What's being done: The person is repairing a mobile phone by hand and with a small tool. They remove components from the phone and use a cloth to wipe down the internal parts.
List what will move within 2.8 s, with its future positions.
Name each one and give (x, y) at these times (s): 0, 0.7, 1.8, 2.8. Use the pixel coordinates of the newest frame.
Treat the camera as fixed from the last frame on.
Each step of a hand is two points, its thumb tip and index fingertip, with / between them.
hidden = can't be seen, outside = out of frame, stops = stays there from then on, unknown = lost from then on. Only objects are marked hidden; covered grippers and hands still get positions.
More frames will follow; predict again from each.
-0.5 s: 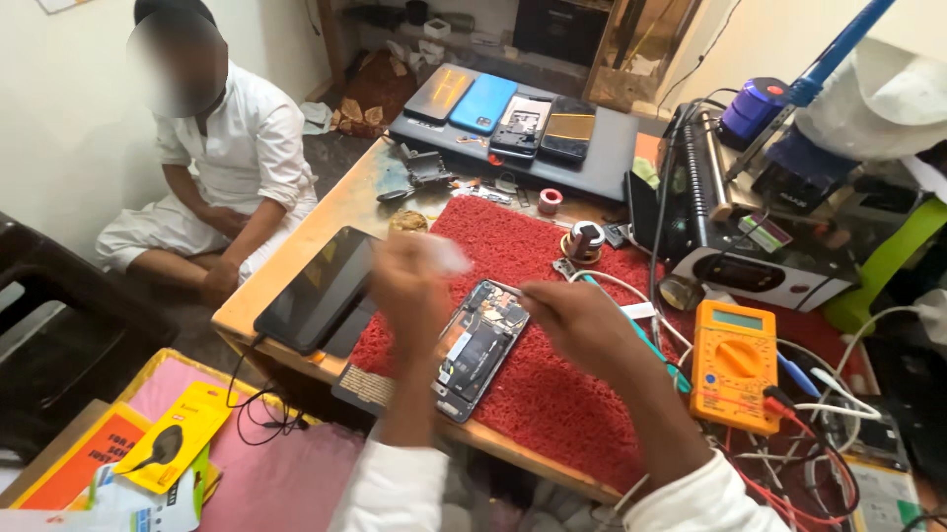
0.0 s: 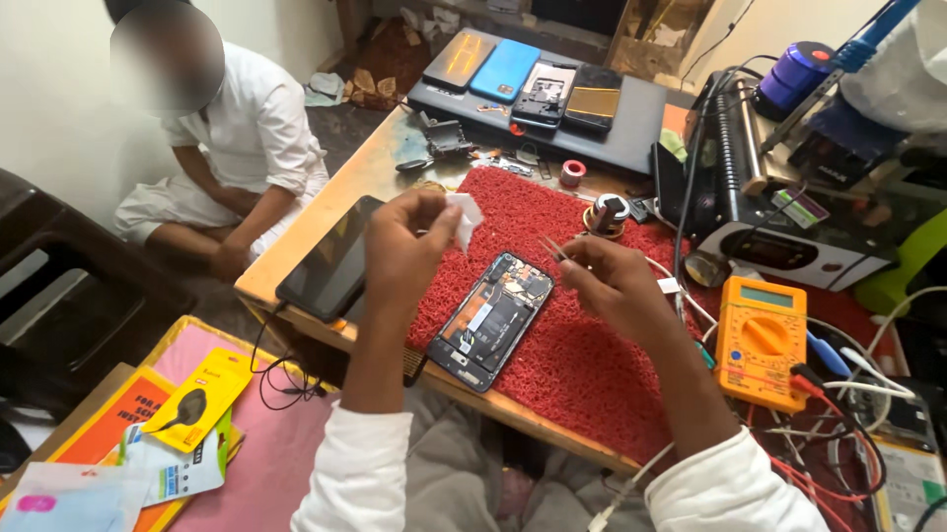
opened black smartphone: (490, 321) (500, 315) (583, 366) (583, 366)
small white cloth: (465, 219) (486, 261) stops
metal tweezers: (556, 251) (589, 268) (614, 320) (615, 315)
left hand: (455, 209)/(456, 206) (520, 316)/(481, 282) (569, 326)/(544, 275) (566, 322)/(542, 257)
right hand: (563, 268)/(556, 262) (588, 283)/(587, 273) (609, 334)/(620, 317) (611, 328)/(616, 315)

